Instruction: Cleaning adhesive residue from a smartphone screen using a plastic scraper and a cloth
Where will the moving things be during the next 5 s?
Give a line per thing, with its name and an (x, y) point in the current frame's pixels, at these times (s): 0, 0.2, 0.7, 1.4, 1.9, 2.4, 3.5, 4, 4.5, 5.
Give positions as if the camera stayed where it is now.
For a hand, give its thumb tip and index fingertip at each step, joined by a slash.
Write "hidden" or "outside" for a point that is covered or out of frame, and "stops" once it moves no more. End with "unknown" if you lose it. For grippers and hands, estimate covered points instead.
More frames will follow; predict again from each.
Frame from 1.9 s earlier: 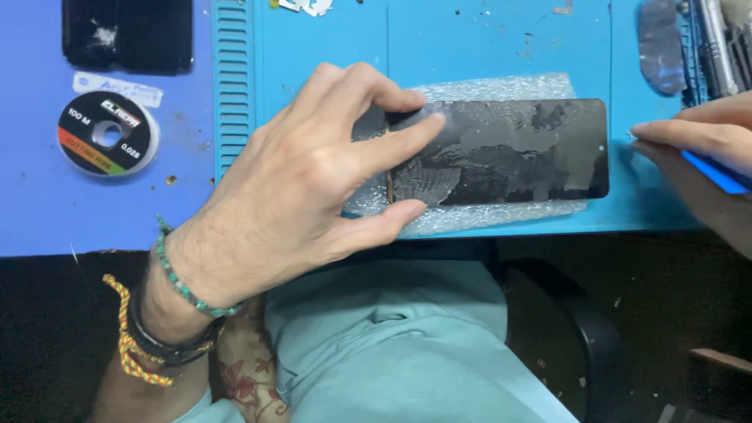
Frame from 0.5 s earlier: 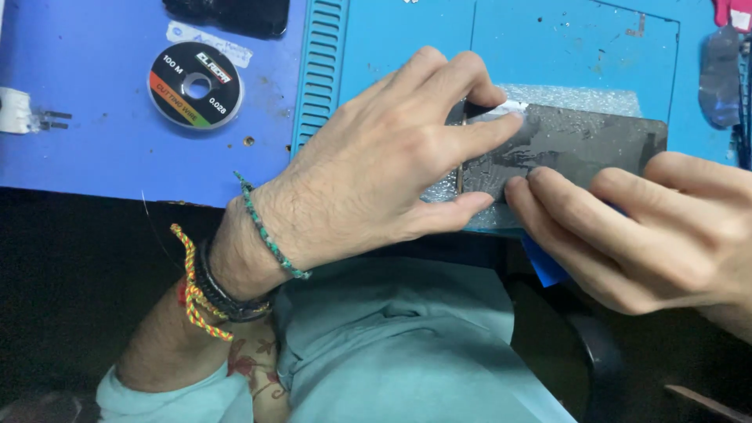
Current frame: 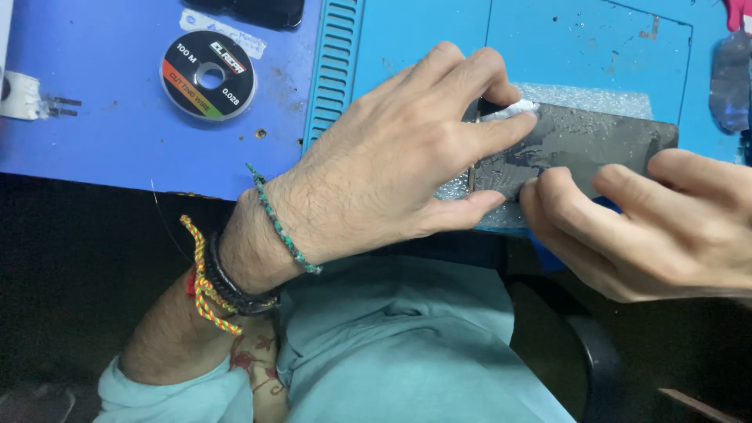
blue plastic scraper: (564, 237) (552, 243) (559, 230) (737, 219) (746, 229) outside (588, 199) (594, 197) (593, 197) (588, 197)
left hand: (497, 197)/(515, 127) (497, 198)/(514, 128) (499, 198)/(511, 129) (494, 196)/(524, 124) (497, 196)/(544, 115) (497, 192)/(545, 110) (495, 197)/(509, 120) (496, 195)/(504, 122) stops
right hand: (526, 206)/(568, 189) (534, 192)/(566, 189) (553, 184)/(548, 174) (645, 205)/(649, 201) (701, 212)/(685, 167) (694, 187)/(728, 196) (575, 226)/(540, 192) (586, 247)/(542, 192) stops

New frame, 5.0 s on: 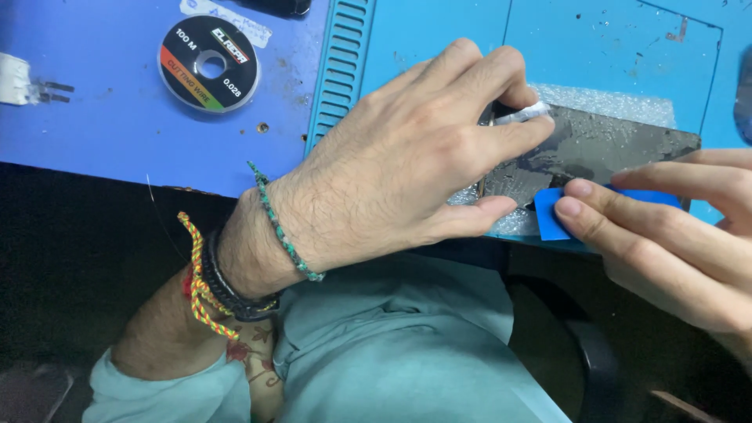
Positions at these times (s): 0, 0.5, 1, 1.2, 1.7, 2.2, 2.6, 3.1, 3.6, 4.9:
blue plastic scraper: (607, 210) (611, 204) (615, 203) (614, 203) (614, 201) (616, 202) (627, 202) (623, 200) (615, 198) (622, 201)
left hand: (511, 207)/(527, 133) (511, 205)/(530, 129) (510, 206)/(535, 128) stops
right hand: (605, 256)/(557, 200) (613, 250)/(563, 197) (617, 245)/(564, 198) (613, 250)/(559, 198) (610, 262)/(560, 195) (614, 274)/(563, 198) (619, 244)/(564, 195) (624, 246)/(564, 196) (604, 229)/(556, 192) (624, 262)/(566, 192)

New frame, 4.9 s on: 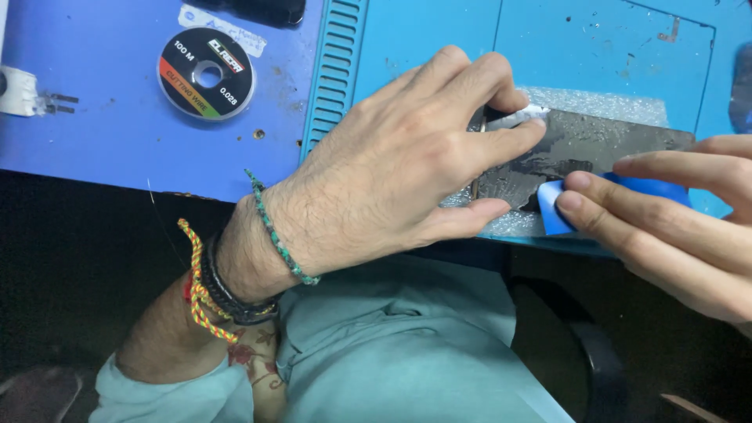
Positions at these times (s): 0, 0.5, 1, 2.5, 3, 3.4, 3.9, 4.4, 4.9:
blue plastic scraper: (613, 201) (608, 197) (606, 196) (610, 192) (612, 193) (625, 197) stops
right hand: (617, 261)/(558, 192) (611, 236)/(555, 192) (607, 236)/(551, 191) (612, 238)/(554, 187) (618, 232)/(556, 185) (634, 235)/(562, 190) (622, 234)/(562, 185) (626, 229)/(559, 188) (618, 259)/(560, 184)

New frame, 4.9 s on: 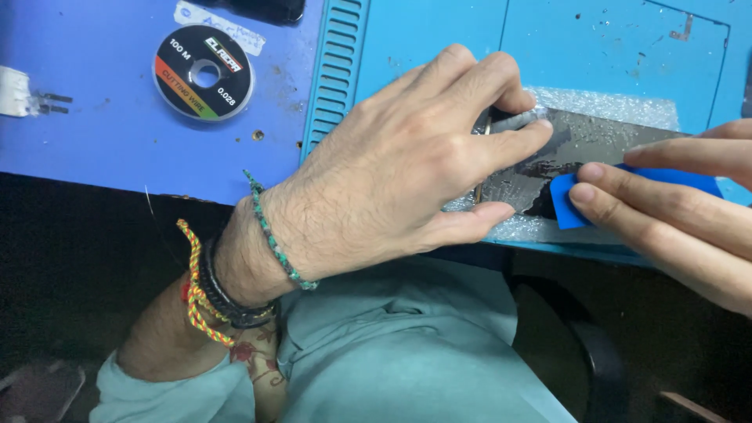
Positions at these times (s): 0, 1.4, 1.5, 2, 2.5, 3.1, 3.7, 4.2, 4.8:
right hand: (624, 263)/(565, 186) (623, 226)/(560, 189) (620, 225)/(561, 188) (632, 239)/(564, 191) (622, 234)/(561, 190) (625, 250)/(564, 185) (622, 235)/(558, 190) (624, 229)/(556, 190) (629, 235)/(562, 188)

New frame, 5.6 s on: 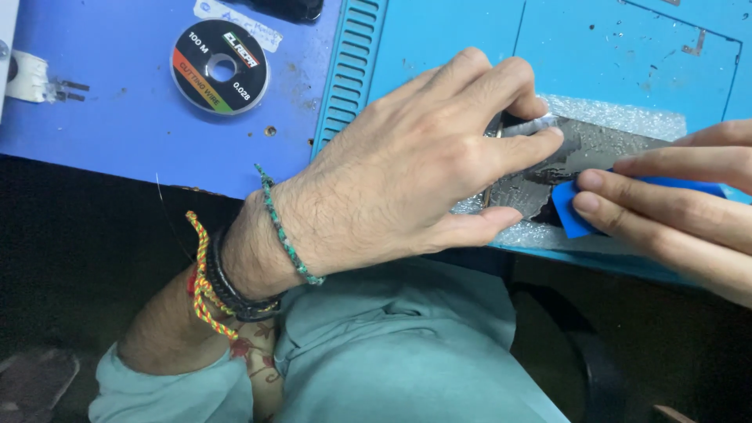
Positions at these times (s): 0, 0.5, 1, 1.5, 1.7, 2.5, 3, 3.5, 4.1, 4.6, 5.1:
blue plastic scraper: (637, 202) (638, 201) (631, 202) (631, 195) (632, 200) (628, 203) (612, 206) (589, 216) (617, 193) (635, 198) (600, 198)
left hand: (513, 221)/(534, 144) (514, 220)/(529, 148) (514, 219)/(525, 150) (514, 219)/(521, 153) (514, 221)/(521, 150) (517, 222)/(522, 153) (511, 223)/(522, 154) (516, 223)/(526, 149) (515, 222)/(528, 149) (517, 220)/(538, 152) (516, 220)/(530, 154)
right hand: (638, 234)/(576, 198) (638, 234)/(576, 199) (624, 295)/(572, 194) (645, 225)/(573, 188) (636, 278)/(572, 191) (636, 235)/(567, 197) (615, 251)/(553, 196) (630, 253)/(580, 217) (636, 242)/(577, 217) (643, 259)/(593, 221) (615, 236)/(567, 216)

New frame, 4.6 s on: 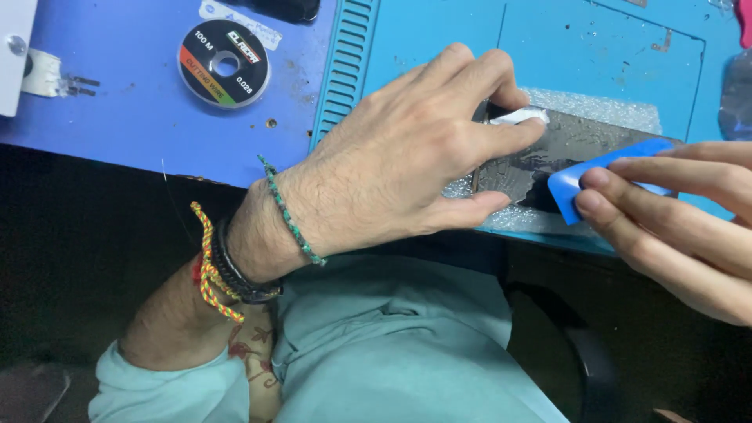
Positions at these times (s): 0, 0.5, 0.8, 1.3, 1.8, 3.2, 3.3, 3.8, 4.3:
blue plastic scraper: (612, 179) (580, 179) (594, 182) (594, 182) (592, 181) (589, 183) (596, 183) (593, 182) (589, 187)
left hand: (504, 202)/(520, 134) (504, 203)/(513, 136) (504, 203)/(512, 136) stops
right hand: (622, 236)/(575, 202) (596, 215)/(551, 197) (609, 224)/(564, 204) (606, 226)/(564, 204) (612, 233)/(564, 198) (590, 226)/(556, 200) (604, 236)/(564, 203) (600, 231)/(562, 203) (601, 230)/(558, 206)

